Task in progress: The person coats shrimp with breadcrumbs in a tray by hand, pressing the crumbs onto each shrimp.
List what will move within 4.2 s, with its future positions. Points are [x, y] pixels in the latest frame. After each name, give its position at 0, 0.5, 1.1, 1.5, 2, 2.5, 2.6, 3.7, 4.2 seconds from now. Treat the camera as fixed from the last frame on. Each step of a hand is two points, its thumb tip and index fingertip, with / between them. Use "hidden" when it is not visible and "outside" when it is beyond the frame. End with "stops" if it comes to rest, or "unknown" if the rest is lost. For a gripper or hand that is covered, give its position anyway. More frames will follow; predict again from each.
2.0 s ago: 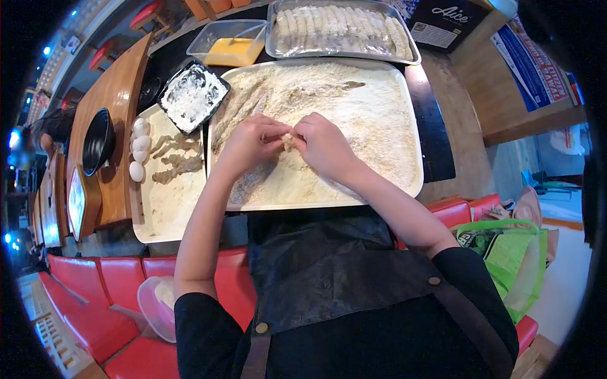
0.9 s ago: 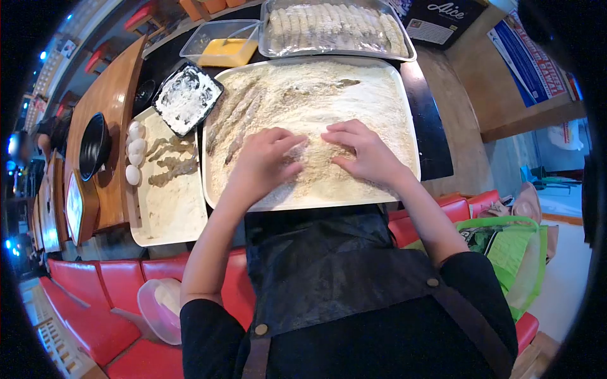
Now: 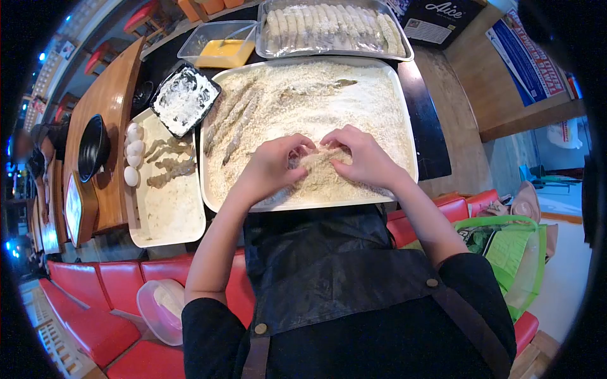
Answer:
left hand: [313, 170]/[313, 152] [306, 158]/[309, 151] [312, 165]/[313, 153] [309, 161]/[310, 147] [306, 165]/[309, 157] [311, 139]/[318, 119] [306, 157]/[314, 136] [298, 169]/[297, 153] [307, 170]/[307, 161]

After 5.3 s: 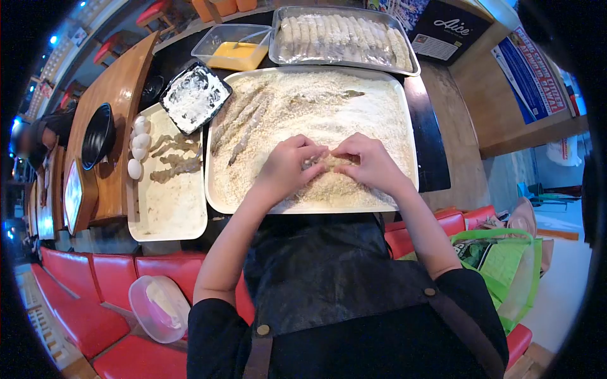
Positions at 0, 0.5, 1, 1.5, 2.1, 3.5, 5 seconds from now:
breadcrumb-coated shrimp: [329, 162] [316, 163] [300, 168] [291, 170] [311, 167] [250, 123] [250, 123]
breadcrumb-coated shrimp with dark tail: [326, 98] [326, 98] [326, 98] [326, 98] [326, 98] [325, 95] [310, 145]
left hand: [322, 165]/[324, 155] [307, 171]/[311, 156] [289, 171]/[290, 158] [276, 179]/[278, 166] [272, 179]/[273, 168] [260, 164]/[258, 148] [287, 139]/[284, 118]
right hand: [338, 168]/[335, 153] [326, 167]/[325, 157] [309, 175]/[309, 166] [298, 170]/[295, 159] [356, 123]/[351, 109] [355, 100]/[350, 91] [348, 112]/[350, 102]

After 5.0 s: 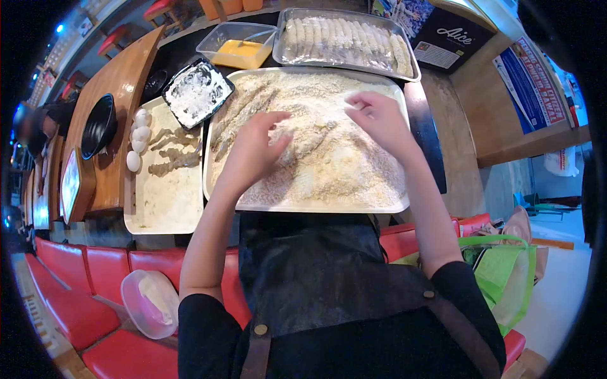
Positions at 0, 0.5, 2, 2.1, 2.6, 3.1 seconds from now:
breadcrumb-coated shrimp with dark tail: [309, 144] [311, 139] [315, 154] [315, 153] [319, 151] [319, 156]
left hand: [287, 138]/[285, 116] [293, 119]/[295, 95] [293, 163]/[296, 152] [293, 163]/[296, 153] [312, 159]/[315, 150] [301, 161]/[301, 150]
right hand: [348, 113]/[350, 104] [319, 111]/[310, 112] [335, 155]/[334, 149] [334, 154]/[333, 147] [327, 158]/[326, 151] [337, 161]/[328, 144]

